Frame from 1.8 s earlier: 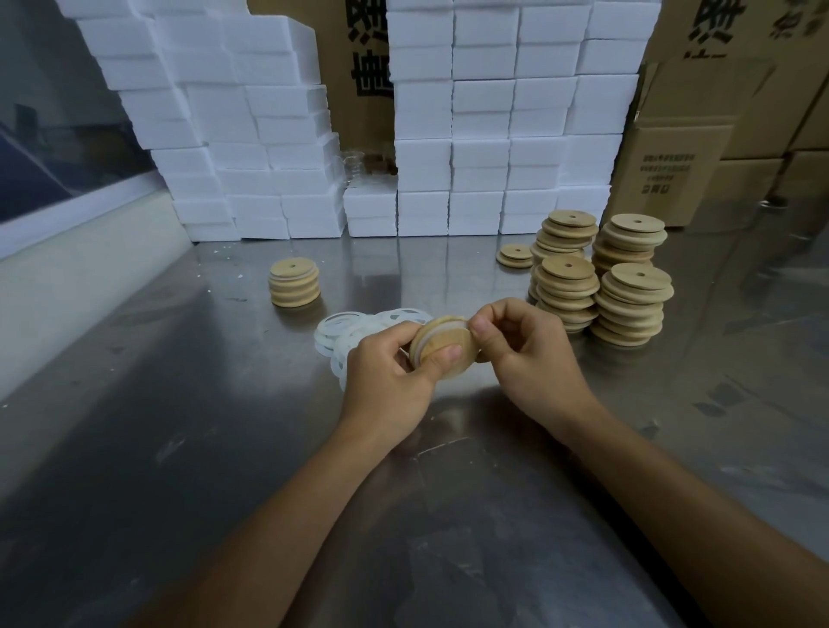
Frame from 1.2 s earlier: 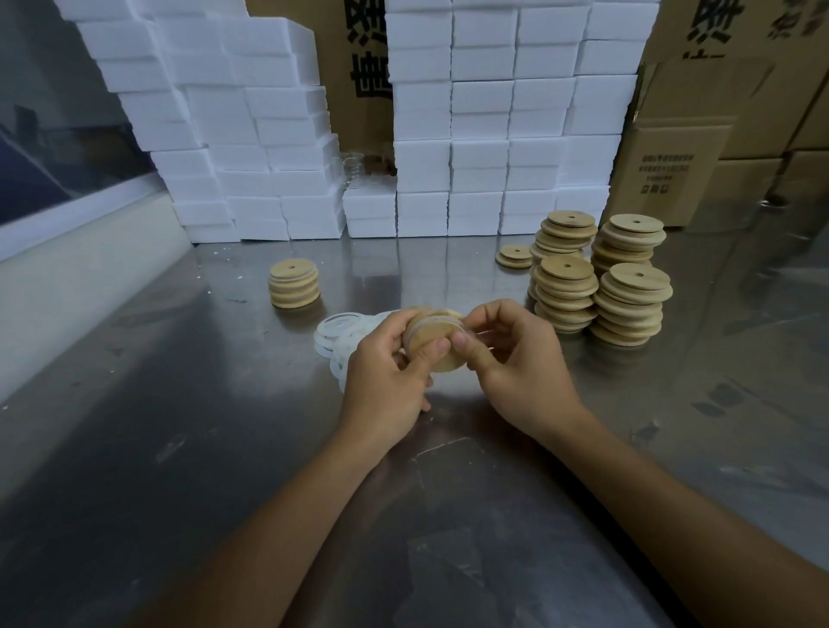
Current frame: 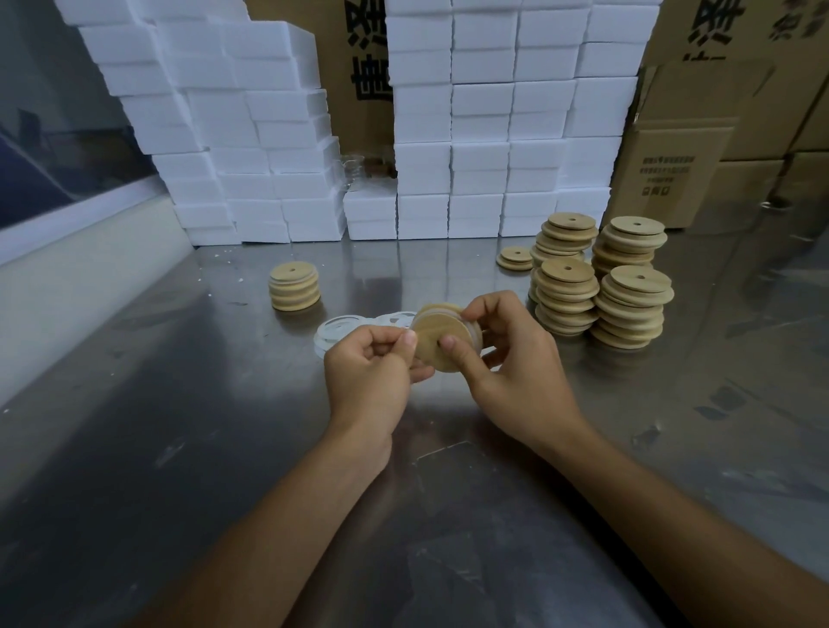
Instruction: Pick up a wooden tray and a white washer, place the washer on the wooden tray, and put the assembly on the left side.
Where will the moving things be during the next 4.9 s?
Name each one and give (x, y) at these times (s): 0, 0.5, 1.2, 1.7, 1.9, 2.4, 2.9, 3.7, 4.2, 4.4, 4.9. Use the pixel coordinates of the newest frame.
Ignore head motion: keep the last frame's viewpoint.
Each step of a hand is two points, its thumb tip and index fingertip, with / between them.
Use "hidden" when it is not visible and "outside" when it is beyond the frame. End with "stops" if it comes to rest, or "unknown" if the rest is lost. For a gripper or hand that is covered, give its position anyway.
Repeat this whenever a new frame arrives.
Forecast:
round wooden tray with white washer: (446, 337) (444, 328) (309, 280) (291, 260) stops
left hand: (404, 336)/(407, 337) (410, 338)/(409, 334) (296, 302)/(303, 307) (282, 275)/(288, 276) (280, 274)/(287, 276) (278, 274)/(287, 279) (332, 275)/(260, 264) (310, 281)/(260, 280) (335, 322)/(323, 323) (359, 331)/(345, 320) (396, 358)/(385, 338)
right hand: (443, 336)/(463, 318) (454, 329)/(470, 318) (471, 324)/(473, 328) (465, 328)/(468, 335) (464, 331)/(465, 336) (465, 331)/(466, 335) (466, 330)/(470, 335) (495, 308)/(497, 303) (527, 313)/(566, 250) (533, 302)/(577, 249) (563, 296)/(568, 266)

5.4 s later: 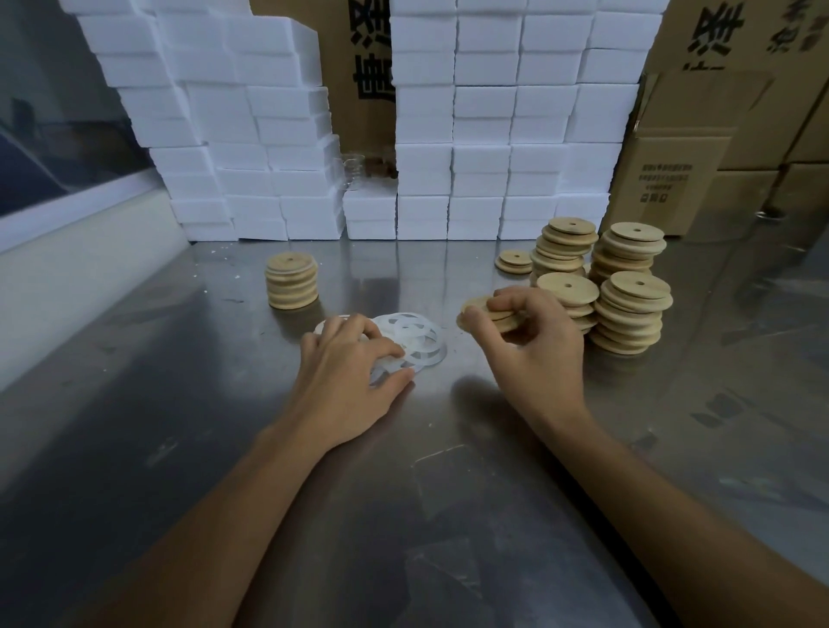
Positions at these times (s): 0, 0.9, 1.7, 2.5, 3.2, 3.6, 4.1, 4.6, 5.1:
round wooden tray: (492, 315) (457, 332) (444, 358) (433, 358) (434, 358) (435, 357) (431, 356) (428, 378) (427, 375)
white ring washer: hidden (433, 351) (441, 354) (431, 357) (434, 361) (433, 363) (430, 360) (432, 373) (434, 371)
left hand: (413, 364)/(404, 346) (400, 317)/(405, 332) (428, 334)/(428, 337) (401, 337)/(405, 345) (401, 338)/(403, 348) (403, 343)/(395, 354) (438, 354)/(419, 339) (444, 361)/(439, 382) (443, 353)/(434, 377)
right hand: (473, 312)/(490, 306) (467, 315)/(451, 319) (452, 325)/(452, 327) (450, 337)/(451, 342) (453, 341)/(456, 347) (456, 345)/(461, 351) (458, 344)/(455, 341) (449, 344)/(443, 350) (453, 353)/(448, 361)

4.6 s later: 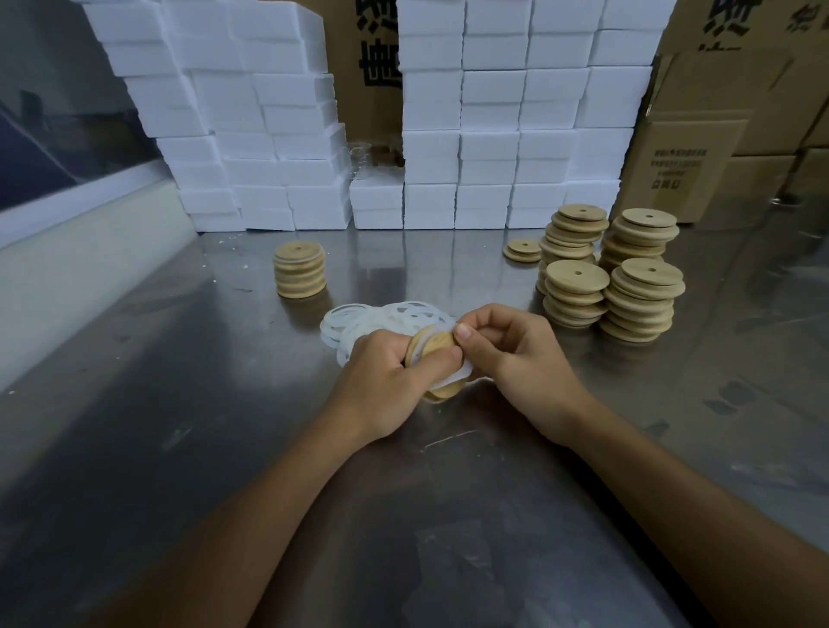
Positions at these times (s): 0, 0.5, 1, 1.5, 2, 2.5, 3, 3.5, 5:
round wooden tray: (438, 364) (437, 361) (435, 339) (440, 353) (445, 351) (442, 345) (444, 357) (440, 350) (429, 332)
white ring washer: (442, 360) (444, 358) (438, 344) (445, 353) (450, 354) (448, 351) (446, 358) (442, 352) (431, 335)
left hand: (453, 348)/(448, 369) (453, 339)/(443, 364) (444, 315)/(423, 360) (465, 350)/(460, 358) (465, 340)/(448, 351) (461, 331)/(448, 356) (471, 350)/(462, 360) (464, 335)/(460, 337) (450, 323)/(451, 339)
right hand: (458, 331)/(453, 337) (463, 340)/(457, 348) (462, 330)/(455, 340) (464, 324)/(459, 330) (466, 314)/(456, 339) (467, 308)/(441, 340) (453, 321)/(461, 333) (463, 317)/(455, 334) (463, 319)/(450, 338)

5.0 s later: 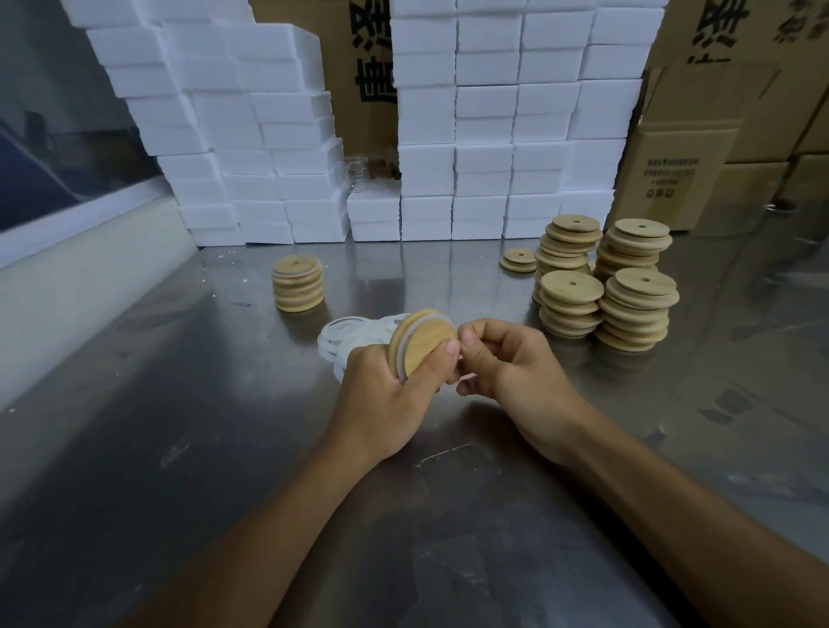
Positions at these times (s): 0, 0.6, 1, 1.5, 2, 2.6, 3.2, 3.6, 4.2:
round wooden tray: (424, 346) (440, 333) (443, 328) (444, 322) (277, 276) (288, 251) stops
white ring washer: (426, 348) (441, 335) (444, 330) (445, 322) (276, 277) hidden hidden hidden hidden
left hand: (444, 337)/(446, 352) (435, 331)/(429, 356) (414, 336)/(422, 354) (413, 336)/(433, 366) (282, 303)/(294, 311) (282, 267)/(294, 280) (283, 270)/(291, 284) (291, 280)/(298, 294) (362, 330)/(357, 358)
right hand: (457, 332)/(445, 352) (478, 323)/(474, 330) (473, 320)/(472, 319) (476, 314)/(471, 326) (471, 320)/(465, 341) (454, 327)/(459, 351) (453, 328)/(458, 351) (459, 325)/(463, 348) (473, 316)/(474, 341)

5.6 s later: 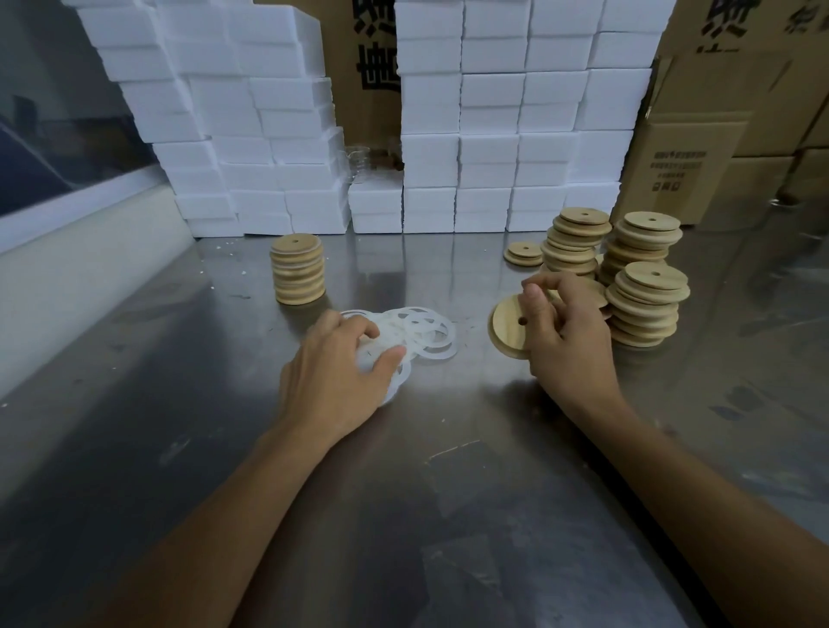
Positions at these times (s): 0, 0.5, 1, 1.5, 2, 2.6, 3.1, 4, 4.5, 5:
round wooden tray: (522, 324) (523, 308) (443, 341) (449, 349) (435, 347) (433, 354) (434, 354) (437, 362) (444, 370) (436, 356)
left hand: (398, 345)/(376, 336) (369, 326)/(373, 336) (422, 322)/(429, 331) (432, 335)/(430, 323) (422, 323)/(424, 329) (423, 329)/(426, 336) (416, 332)/(419, 340) (464, 342)/(458, 349) (440, 335)/(447, 368) (434, 325)/(445, 345)
right hand: (530, 287)/(525, 285) (498, 318)/(526, 271) (464, 315)/(451, 336) (447, 330)/(453, 336) (453, 332)/(454, 326) (456, 337)/(453, 333) (461, 335)/(459, 338) (465, 333)/(456, 330) (465, 339)/(460, 353) (464, 336)/(462, 344)

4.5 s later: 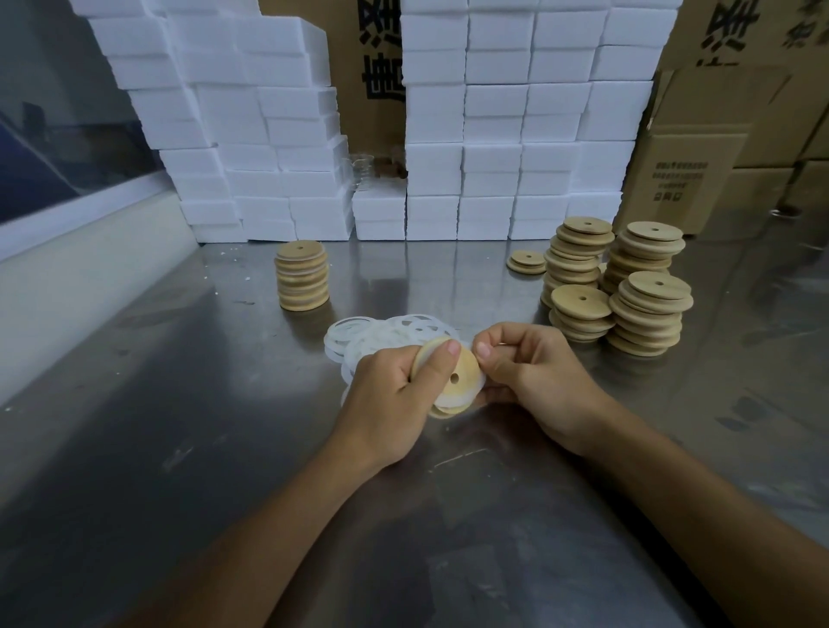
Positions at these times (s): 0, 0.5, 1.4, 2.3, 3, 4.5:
round wooden tray: (449, 378) (442, 363) (445, 363) (456, 374) (454, 364) (445, 346)
white ring washer: (451, 374) (444, 362) (449, 362) (456, 374) (454, 369) (445, 350)
left hand: (445, 343)/(452, 376) (439, 333)/(450, 352) (463, 353)/(456, 352) (448, 343)/(449, 344) (425, 351)/(424, 361) (435, 338)/(447, 326)
right hand: (470, 347)/(465, 361) (469, 344)/(467, 352) (475, 343)/(472, 346) (474, 348)/(470, 344) (475, 347)/(474, 345) (473, 329)/(471, 334)

